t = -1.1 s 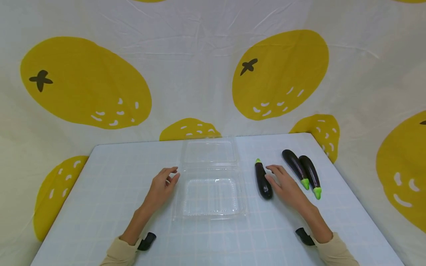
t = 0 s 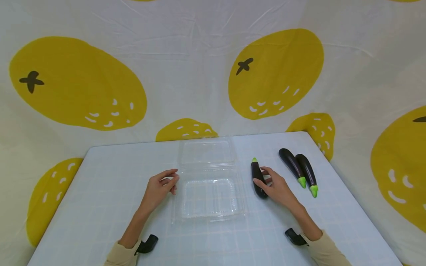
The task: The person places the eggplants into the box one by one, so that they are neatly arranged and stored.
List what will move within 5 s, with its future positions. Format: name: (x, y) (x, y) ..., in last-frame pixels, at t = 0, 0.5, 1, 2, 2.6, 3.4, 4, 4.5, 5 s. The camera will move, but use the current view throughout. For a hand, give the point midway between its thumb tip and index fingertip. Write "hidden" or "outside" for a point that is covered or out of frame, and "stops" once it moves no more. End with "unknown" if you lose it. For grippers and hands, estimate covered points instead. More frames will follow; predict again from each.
dark purple eggplant with green stem: (258, 178) (257, 177) (258, 172) (251, 163) (239, 164) (223, 173) (216, 183) (212, 193) (210, 203)
right hand: (258, 176) (259, 175) (261, 172) (254, 164) (240, 166) (224, 175) (217, 185) (214, 195) (212, 204)

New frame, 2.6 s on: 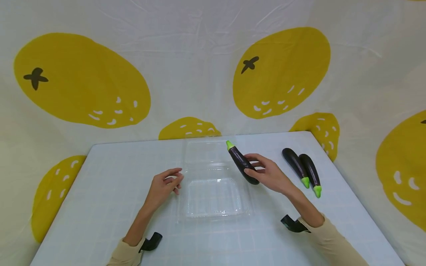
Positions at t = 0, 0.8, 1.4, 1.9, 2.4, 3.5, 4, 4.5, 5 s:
dark purple eggplant with green stem: (243, 164) (227, 172) (221, 182) (216, 192) (214, 202) (214, 210) stops
right hand: (245, 165) (229, 175) (221, 185) (218, 194) (216, 203) (215, 211) (216, 207) (223, 197) (231, 186)

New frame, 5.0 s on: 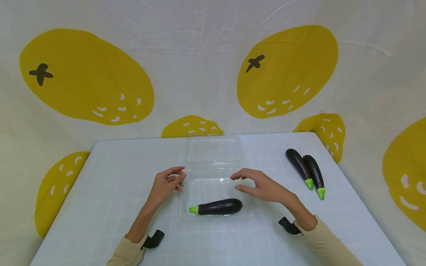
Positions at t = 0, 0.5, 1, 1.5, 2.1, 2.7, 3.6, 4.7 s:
dark purple eggplant with green stem: (300, 166) (300, 166) (300, 166) (300, 166) (300, 166) (301, 165) (295, 169) (285, 169)
right hand: (233, 186) (244, 178) (254, 171) (266, 168) (279, 166) (297, 166) (295, 169) (285, 172)

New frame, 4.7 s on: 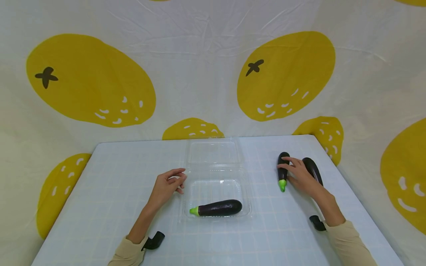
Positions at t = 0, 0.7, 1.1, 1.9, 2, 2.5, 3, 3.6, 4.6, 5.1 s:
dark purple eggplant with green stem: (283, 170) (281, 169) (282, 168) (280, 166) (278, 165) (272, 164) (262, 164) (244, 166) (224, 182) (220, 192)
right hand: (284, 174) (282, 172) (281, 169) (278, 166) (277, 166) (271, 165) (260, 166) (240, 170) (221, 186) (217, 196)

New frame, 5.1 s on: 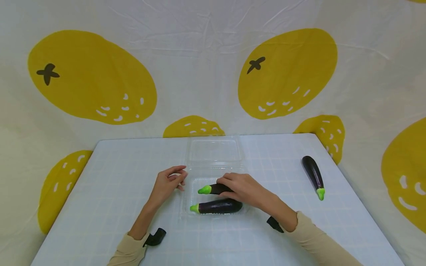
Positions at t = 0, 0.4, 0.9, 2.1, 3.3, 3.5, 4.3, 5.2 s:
right hand: (218, 193) (216, 196) (218, 197) (250, 182) (285, 173) (291, 173) (305, 173) (312, 177)

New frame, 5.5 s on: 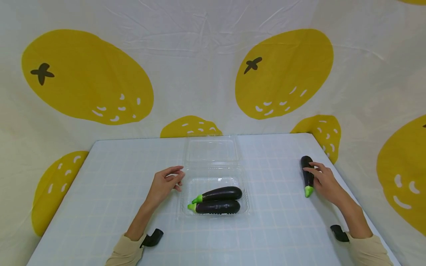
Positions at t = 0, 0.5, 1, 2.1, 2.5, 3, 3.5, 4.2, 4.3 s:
dark purple eggplant with green stem: (308, 175) (304, 174) (303, 175) (299, 170) (295, 169) (289, 168) (280, 166) (265, 161) (264, 161)
right hand: (311, 176) (307, 178) (304, 177) (299, 173) (295, 172) (288, 171) (279, 169) (264, 164) (262, 164)

